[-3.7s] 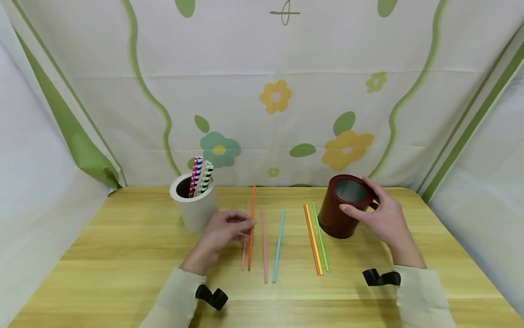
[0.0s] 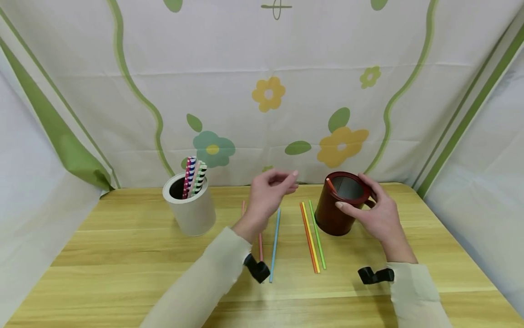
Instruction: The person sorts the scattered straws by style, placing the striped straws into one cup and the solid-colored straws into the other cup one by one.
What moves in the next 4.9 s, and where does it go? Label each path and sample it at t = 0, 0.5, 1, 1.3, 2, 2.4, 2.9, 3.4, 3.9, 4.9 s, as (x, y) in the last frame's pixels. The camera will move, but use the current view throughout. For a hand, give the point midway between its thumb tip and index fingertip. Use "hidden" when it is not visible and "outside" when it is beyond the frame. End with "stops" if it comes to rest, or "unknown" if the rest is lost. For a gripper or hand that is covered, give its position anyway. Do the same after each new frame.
pink straw: (244, 208) (244, 208) (243, 235) (243, 236) (241, 238) (244, 237) (249, 231) (254, 223) (259, 217) (270, 189)
left hand: (297, 175) (252, 212) (244, 225) (244, 227) (245, 224) (249, 221) (257, 213) (261, 208) (266, 199) (271, 178)

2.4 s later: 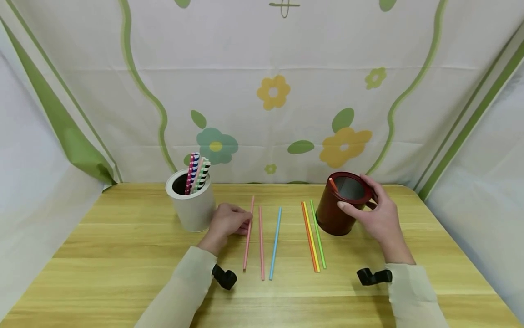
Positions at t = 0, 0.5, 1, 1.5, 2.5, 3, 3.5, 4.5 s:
pink straw: (249, 233) (256, 228) (261, 221) (268, 216) (279, 188) (288, 165) (309, 158) (335, 182)
left hand: (251, 219) (259, 211) (263, 206) (268, 197) (274, 176) (283, 157) (305, 153) (336, 177)

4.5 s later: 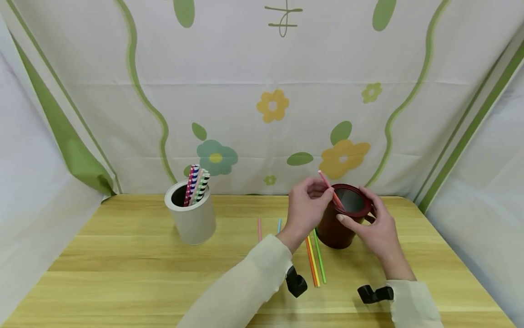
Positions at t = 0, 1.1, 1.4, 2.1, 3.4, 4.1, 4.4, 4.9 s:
pink straw: (260, 230) (260, 230) (260, 230) (260, 230) (260, 230) (260, 230) (259, 255) (259, 255)
left hand: (335, 188) (333, 192) (333, 191) (316, 189) (258, 223) (260, 229) stops

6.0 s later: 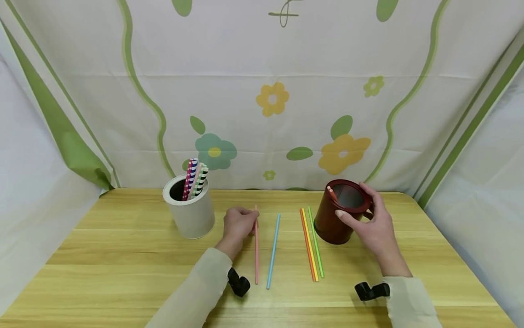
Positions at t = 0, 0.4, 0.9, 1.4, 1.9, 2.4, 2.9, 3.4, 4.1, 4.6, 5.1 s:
pink straw: (256, 244) (259, 242) (275, 223) (283, 193) (297, 173) (305, 173) (319, 184) (328, 188) stops
left hand: (256, 217) (256, 212) (262, 199) (266, 178) (274, 162) (290, 163) (305, 173) (318, 178) (329, 187) (333, 190) (334, 191)

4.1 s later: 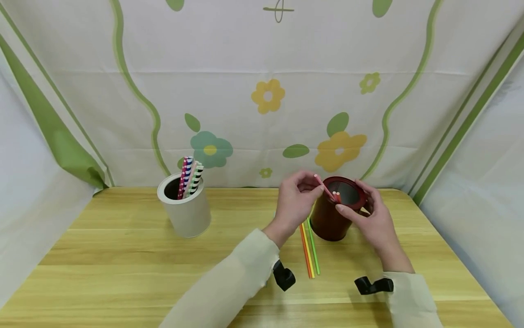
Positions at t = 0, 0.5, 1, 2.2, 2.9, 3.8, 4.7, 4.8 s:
left hand: (326, 185) (329, 187) (330, 188) (316, 197) (288, 230) (279, 230) stops

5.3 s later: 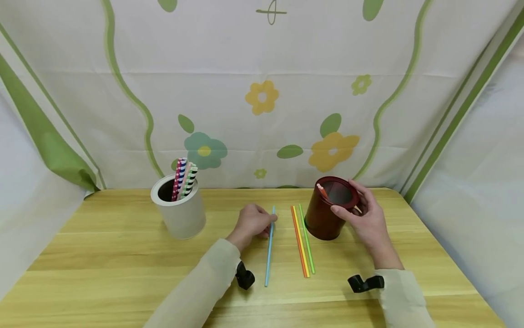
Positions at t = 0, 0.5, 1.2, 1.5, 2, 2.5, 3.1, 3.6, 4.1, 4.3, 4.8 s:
blue straw: (270, 245) (273, 233) (278, 217) (277, 207) (279, 184) (281, 165) (301, 167) (315, 181) (323, 189) stops
left hand: (275, 222) (270, 206) (268, 190) (266, 182) (263, 166) (262, 151) (282, 154) (301, 171) (320, 184) (323, 186) (325, 187)

